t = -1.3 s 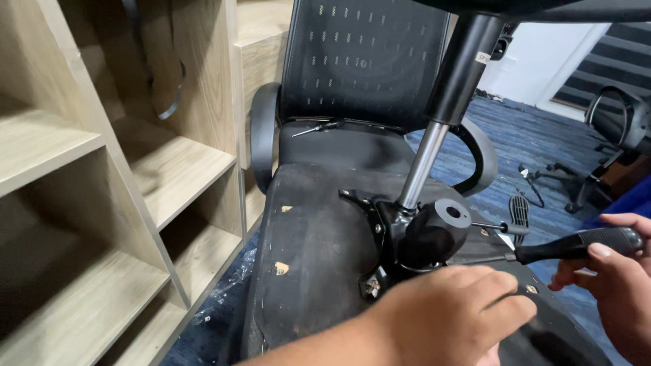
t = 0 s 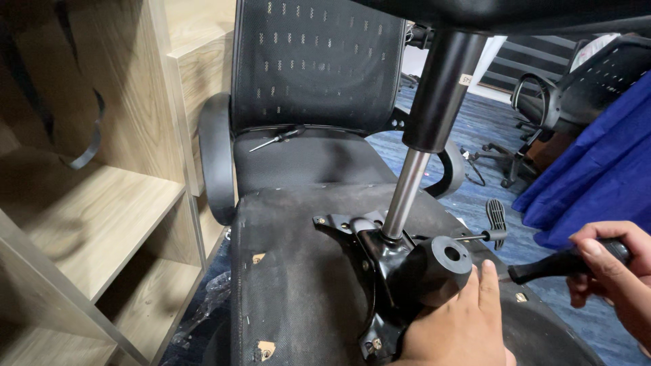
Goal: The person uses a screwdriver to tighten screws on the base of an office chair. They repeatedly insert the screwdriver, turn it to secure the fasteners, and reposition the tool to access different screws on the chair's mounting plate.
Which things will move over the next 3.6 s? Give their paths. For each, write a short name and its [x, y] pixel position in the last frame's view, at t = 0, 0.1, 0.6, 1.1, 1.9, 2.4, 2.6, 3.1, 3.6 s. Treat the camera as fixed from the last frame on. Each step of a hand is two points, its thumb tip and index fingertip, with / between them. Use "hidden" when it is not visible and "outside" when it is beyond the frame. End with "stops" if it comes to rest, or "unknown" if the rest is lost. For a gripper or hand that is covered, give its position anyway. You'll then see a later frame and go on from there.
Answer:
left hand: [498, 340]/[478, 260] [497, 342]/[477, 260] [493, 340]/[477, 264] [493, 344]/[475, 266] [496, 349]/[479, 271] [497, 347]/[481, 271] [515, 327]/[492, 279] [522, 293]/[504, 287] [523, 287]/[502, 283]
right hand: [589, 246]/[584, 249] [589, 250]/[582, 248] [588, 265]/[581, 261] [586, 268]/[590, 243] [598, 268]/[595, 245] [591, 265]/[593, 249] [600, 262]/[593, 255] [614, 285]/[608, 261] [626, 298]/[616, 275]

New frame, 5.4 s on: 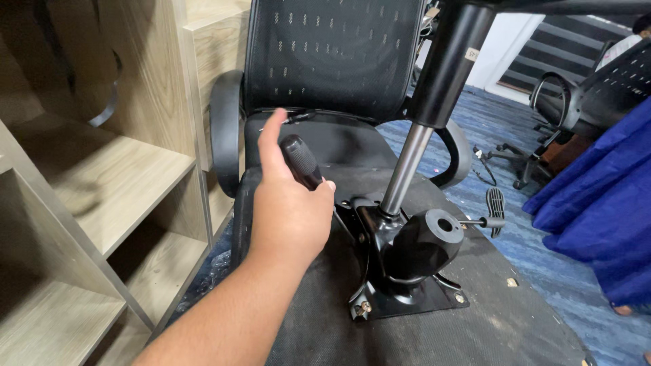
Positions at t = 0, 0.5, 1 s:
large black-handled screwdriver: [308, 173] [294, 162] [309, 175]
left hand: [324, 181]/[295, 138] [308, 149]/[287, 136] [314, 148]/[295, 154]

